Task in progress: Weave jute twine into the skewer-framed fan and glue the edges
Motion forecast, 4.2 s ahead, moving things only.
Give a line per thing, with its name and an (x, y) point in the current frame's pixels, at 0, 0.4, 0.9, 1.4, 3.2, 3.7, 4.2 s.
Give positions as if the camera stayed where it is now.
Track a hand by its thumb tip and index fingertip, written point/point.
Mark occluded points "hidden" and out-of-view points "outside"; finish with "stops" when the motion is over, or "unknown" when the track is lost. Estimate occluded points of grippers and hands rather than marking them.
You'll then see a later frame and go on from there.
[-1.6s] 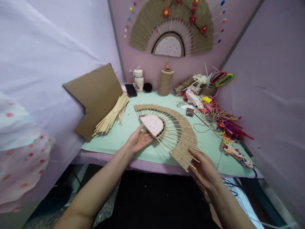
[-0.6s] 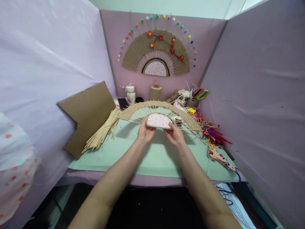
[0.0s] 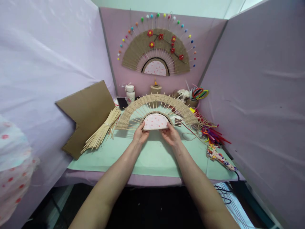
jute and skewer fan with pink centre: (156, 113) (158, 107) (158, 109) (156, 109) (143, 109) (145, 120) (155, 123)
right hand: (165, 123)/(165, 121) (166, 121)/(166, 119) (168, 121)/(169, 118) (168, 122)/(168, 119) (164, 126)/(166, 126) (169, 109)/(157, 92) (183, 117)/(183, 104)

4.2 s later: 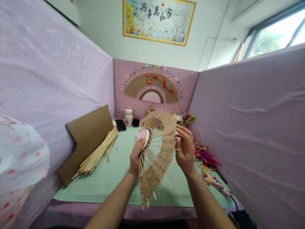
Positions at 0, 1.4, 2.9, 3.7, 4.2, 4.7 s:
jute and skewer fan with pink centre: (154, 145) (160, 147) (154, 150) (149, 155) (153, 152) (154, 151)
left hand: (145, 149)/(144, 141) (148, 154)/(149, 144) (138, 151)/(140, 149) (145, 169)/(142, 163) (143, 167)/(142, 169) (145, 166)/(150, 171)
right hand: (177, 140)/(176, 129) (184, 138)/(191, 130) (174, 148)/(172, 144) (175, 152)/(173, 150) (159, 161)/(156, 159) (159, 161)/(156, 160)

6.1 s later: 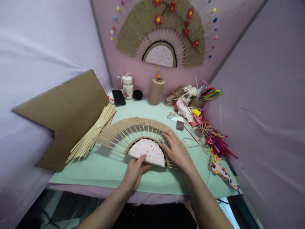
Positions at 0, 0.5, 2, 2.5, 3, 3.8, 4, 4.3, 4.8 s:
jute and skewer fan with pink centre: (147, 140) (143, 138) (153, 166) (155, 171) (155, 163) (150, 161) (148, 159) (147, 158) (146, 157)
floral-patterned hot glue gun: (222, 172) (222, 172) (218, 163) hidden hidden (147, 130) (145, 130) stops
left hand: (148, 154)/(148, 151) (141, 160)/(142, 151) (143, 176)/(145, 172) (141, 202)/(136, 207) (130, 134)/(131, 135) (130, 134)/(131, 136) (129, 135)/(131, 137) (127, 140)/(131, 138) (127, 139)/(130, 142)
right hand: (162, 143)/(163, 134) (197, 128)/(196, 116) (221, 175)/(222, 164) unknown

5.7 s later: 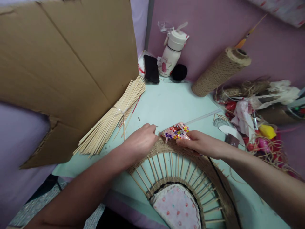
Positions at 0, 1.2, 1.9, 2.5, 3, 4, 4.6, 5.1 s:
jute and skewer fan with pink centre: (177, 179) (177, 179) (177, 180) (177, 179) (177, 180) (183, 180) (183, 180) (182, 164)
floral-patterned hot glue gun: (176, 133) (175, 134) (175, 134) (175, 135) (175, 135) outside outside outside
left hand: (155, 140)/(153, 147) (154, 140)/(153, 147) (154, 140)/(152, 146) (153, 140)/(153, 146) (153, 140)/(153, 146) (147, 176)/(141, 165) (156, 224)/(151, 202) outside/(162, 199)
right hand: (174, 141)/(188, 148) (174, 142)/(187, 149) (174, 142)/(187, 148) (175, 143)/(187, 149) (174, 142)/(187, 149) (284, 209)/(276, 196) outside/(285, 224) outside

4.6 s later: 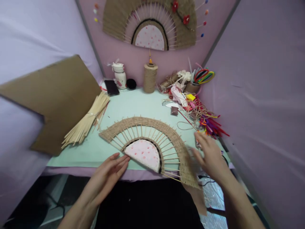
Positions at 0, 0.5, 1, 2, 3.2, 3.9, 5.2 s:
jute and skewer fan with pink centre: (147, 141) (132, 126) (128, 107) (130, 119) (133, 120) stops
floral-patterned hot glue gun: (200, 141) (210, 150) hidden hidden hidden hidden hidden
left hand: (122, 159)/(120, 153) (114, 139)/(112, 132) (127, 122)/(123, 120) (86, 132)/(82, 128) (93, 127)/(93, 129) (99, 129)/(95, 126) (103, 133)/(93, 123)
right hand: (191, 147)/(192, 132) (158, 166)/(156, 143) (115, 85)/(101, 27) (103, 112)/(103, 116) (100, 122)/(101, 125) (102, 123)/(100, 123) (103, 123)/(96, 120)

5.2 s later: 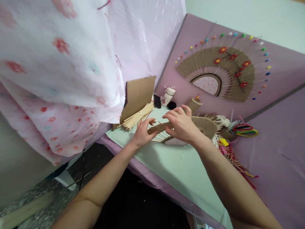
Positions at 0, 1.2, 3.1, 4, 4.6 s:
jute and skewer fan with pink centre: (180, 134) (183, 132) (191, 136) stops
floral-patterned hot glue gun: hidden hidden (198, 151) (193, 150) (191, 149)
left hand: (158, 131)/(157, 121) (165, 121)/(163, 114) (180, 128)/(180, 131) (178, 130)/(180, 133) (178, 131)/(180, 133)
right hand: (168, 124)/(163, 120) (200, 125)/(201, 111) (191, 154)/(188, 157) (189, 154)/(185, 152) (187, 153)/(185, 152)

